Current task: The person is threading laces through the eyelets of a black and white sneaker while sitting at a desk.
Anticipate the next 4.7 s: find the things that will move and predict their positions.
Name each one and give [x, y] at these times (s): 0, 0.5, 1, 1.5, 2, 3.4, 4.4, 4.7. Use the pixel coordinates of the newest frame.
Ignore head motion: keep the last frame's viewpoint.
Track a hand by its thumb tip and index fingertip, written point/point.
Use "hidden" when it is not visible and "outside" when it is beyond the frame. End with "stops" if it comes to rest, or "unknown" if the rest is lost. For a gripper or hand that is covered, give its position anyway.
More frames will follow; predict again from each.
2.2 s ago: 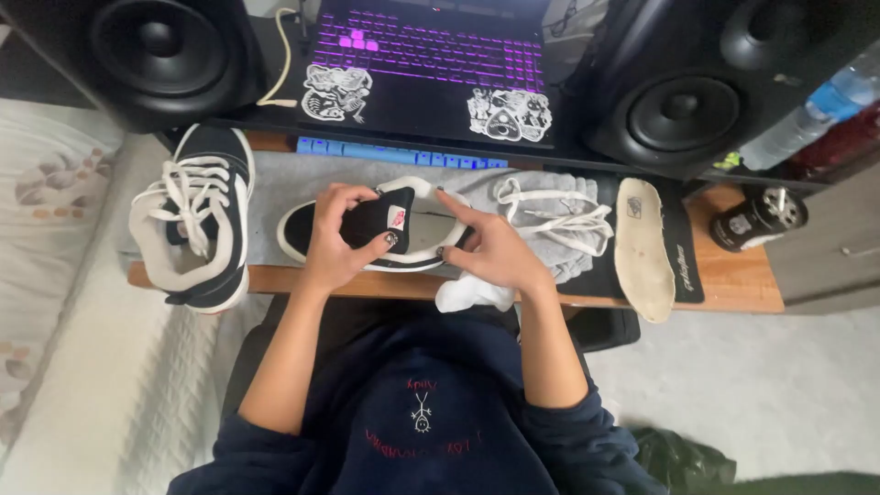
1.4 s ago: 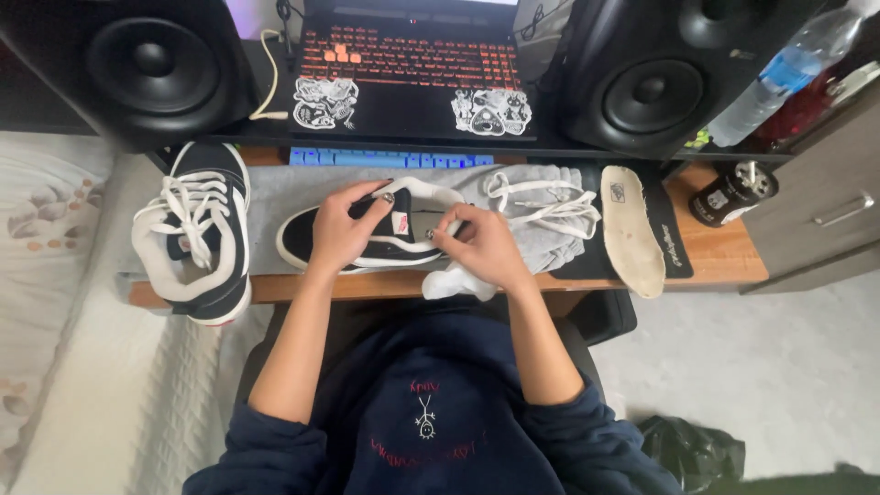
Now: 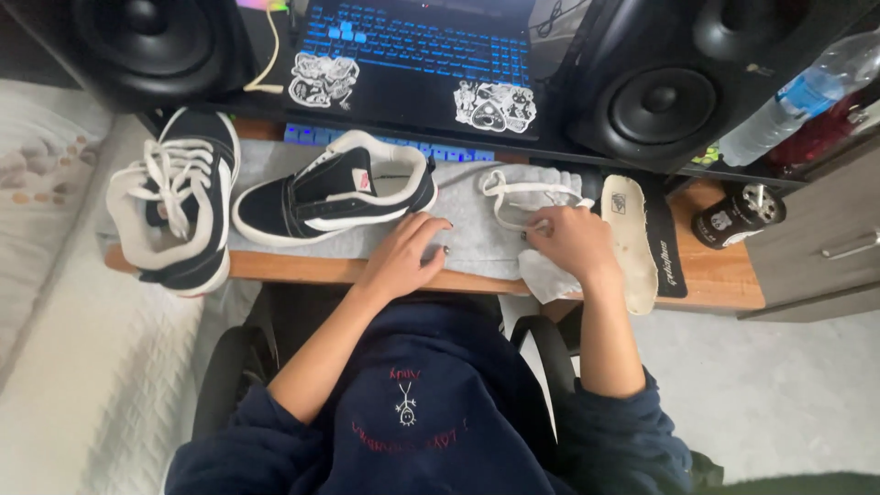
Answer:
white cleaning wipe: [546, 276] [583, 274] [577, 245] [579, 187] [458, 271] [431, 214] [450, 237] [438, 231]
loose white shoelace: [536, 201] [545, 211] [539, 204] [543, 216] [527, 210] [538, 223] stops
left hand: [439, 250]/[449, 229] [439, 252]/[446, 243] [438, 252]/[448, 243] [446, 245]/[448, 211] [437, 227]/[436, 199] [454, 225]/[421, 178] [441, 218]/[444, 208] [427, 207]/[435, 207]
right hand: [532, 237]/[533, 227] [588, 230]/[588, 219] [576, 184]/[580, 176] [610, 112]/[613, 105] [451, 225]/[446, 219] [460, 219]/[456, 202] [459, 201]/[438, 200] [456, 224]/[452, 210]

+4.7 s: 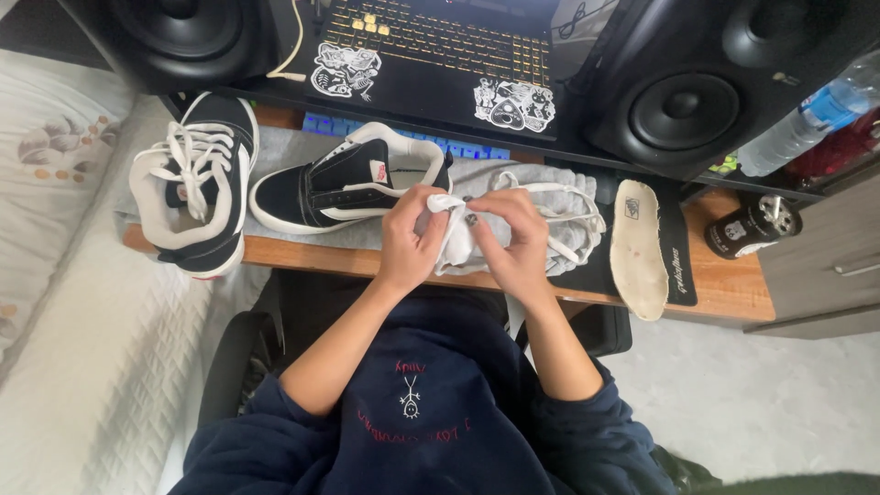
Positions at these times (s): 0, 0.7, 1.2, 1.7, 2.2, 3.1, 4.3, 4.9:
white cleaning wipe: [454, 224] [452, 210] [462, 221] [450, 201] [451, 207] [458, 225] [450, 236] [454, 238]
left hand: [444, 200]/[452, 200] [447, 209]/[443, 166] [450, 217]/[446, 176] [445, 211]/[441, 173] [439, 213]/[424, 155] [445, 214]/[453, 199] [443, 211]/[448, 217] [451, 216]/[450, 223]
right hand: [472, 218]/[469, 204] [475, 209]/[464, 204] [468, 209]/[460, 201] [462, 203]/[454, 197] [463, 209]/[455, 204] [489, 194]/[486, 191] [460, 201]/[444, 192] [495, 194]/[523, 155]

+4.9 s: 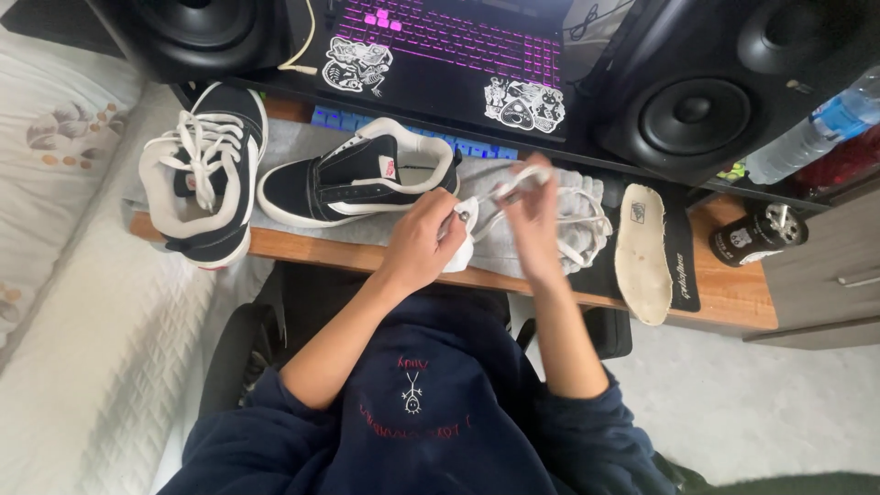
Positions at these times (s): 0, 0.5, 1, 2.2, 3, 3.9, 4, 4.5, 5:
loose white shoelace: [565, 216] [550, 216] [577, 231] [567, 239] [568, 243] [535, 252] [535, 243] [525, 241] [492, 261]
right hand: [504, 194]/[533, 156] [533, 187]/[528, 190] [485, 222]/[487, 219] [491, 233]/[491, 186] [481, 223]/[475, 216] [544, 192]/[527, 182] [550, 187]/[541, 150] [533, 179]/[529, 184] [484, 216]/[477, 213]

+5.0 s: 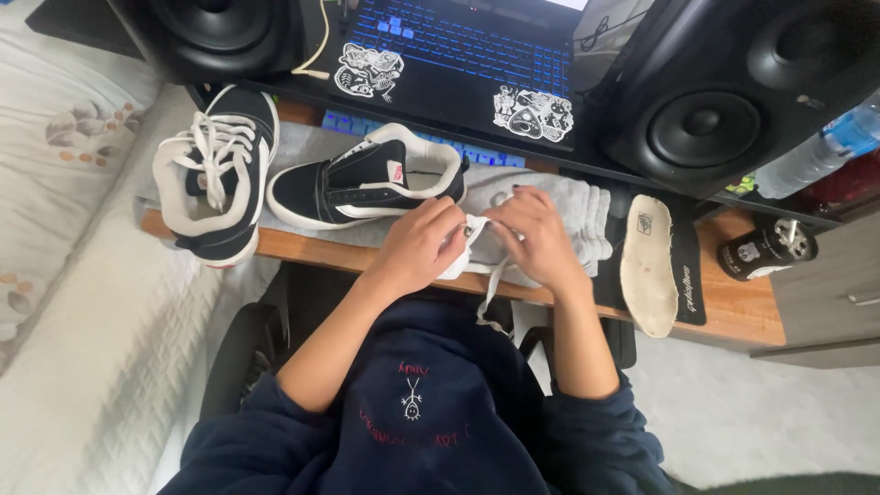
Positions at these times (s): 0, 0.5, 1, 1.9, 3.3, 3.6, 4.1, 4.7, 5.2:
unlaced black and white sneaker: [366, 182] [366, 182] [366, 182] [366, 182] [366, 182] [372, 179] [374, 178] [390, 182] [401, 201]
white cleaning wipe: [463, 245] [465, 243] [465, 240] [453, 239] [478, 236] [527, 220] [524, 218] [506, 217] [435, 181]
loose white shoelace: [496, 268] [476, 263] [502, 239] [505, 237] [579, 230] stops
left hand: [465, 230]/[460, 233] [466, 228]/[464, 229] [467, 226]/[463, 230] [448, 211]/[449, 218] [460, 225]/[468, 219] [386, 175]/[402, 154] [398, 183]/[400, 181] [431, 202]/[395, 178] [447, 227]/[423, 200]
right hand: [489, 223]/[483, 220] [476, 227]/[476, 219] [521, 209]/[525, 171] [487, 282]/[476, 256] [482, 251]/[486, 223] [543, 221]/[534, 215] [538, 218]/[537, 197] [507, 226]/[516, 199] [456, 196]/[441, 173]

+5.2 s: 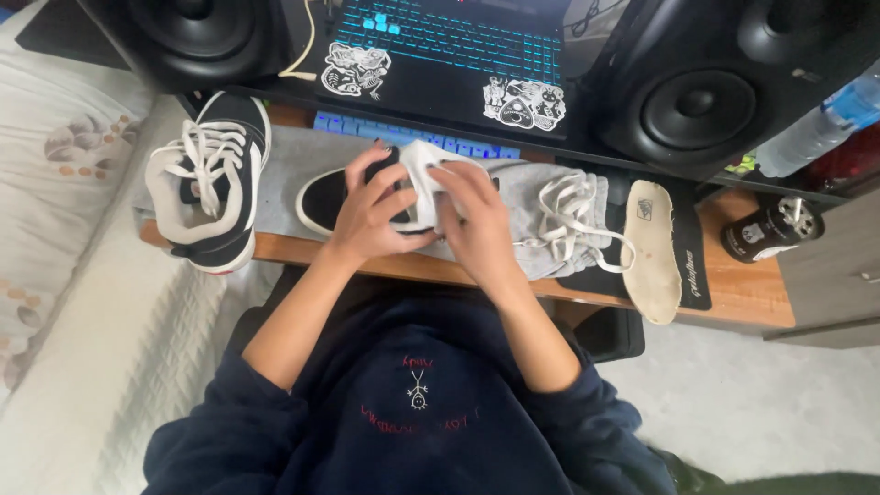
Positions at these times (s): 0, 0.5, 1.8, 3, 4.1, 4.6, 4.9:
white cleaning wipe: [424, 179] [387, 221] hidden hidden [500, 215] stops
beige insole: [650, 252] [650, 252] [650, 252] [650, 252] [647, 249] [645, 247] [671, 257]
left hand: [440, 224]/[413, 198] [399, 220]/[370, 159] [391, 255]/[350, 185] [387, 225]/[354, 169] [377, 188]/[352, 144] [373, 200]/[350, 152] [368, 205]/[348, 157]
right hand: [447, 193]/[429, 171] [403, 222]/[383, 216] [357, 225]/[365, 214] [416, 211]/[430, 209] [654, 229]/[680, 223] [620, 235]/[669, 226] [692, 240]/[698, 231]

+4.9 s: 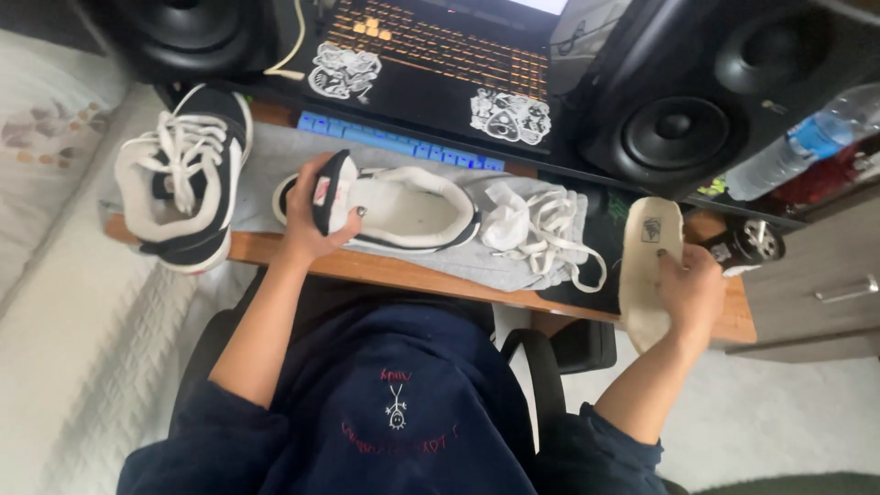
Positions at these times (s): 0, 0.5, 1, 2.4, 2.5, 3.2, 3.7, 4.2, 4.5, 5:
beige insole: [649, 272] [695, 257] [554, 185] [443, 201] [449, 205] [427, 203] [410, 204] [402, 205] stops
left hand: [355, 208]/[336, 158] [369, 195]/[349, 148] [370, 197]/[350, 149] [380, 235]/[349, 146] [379, 235]/[348, 147] [379, 231]/[349, 146] [378, 232]/[348, 145] [379, 233]/[350, 146] [379, 230]/[349, 145] [385, 226]/[356, 144]
right hand: [669, 257]/[674, 248] [706, 265]/[772, 231] [545, 178]/[606, 136] [406, 222]/[451, 173] [419, 236]/[460, 168] [434, 223]/[481, 174] [434, 225]/[468, 183] [432, 229]/[443, 194] [449, 230]/[455, 210] [449, 220]/[445, 214]

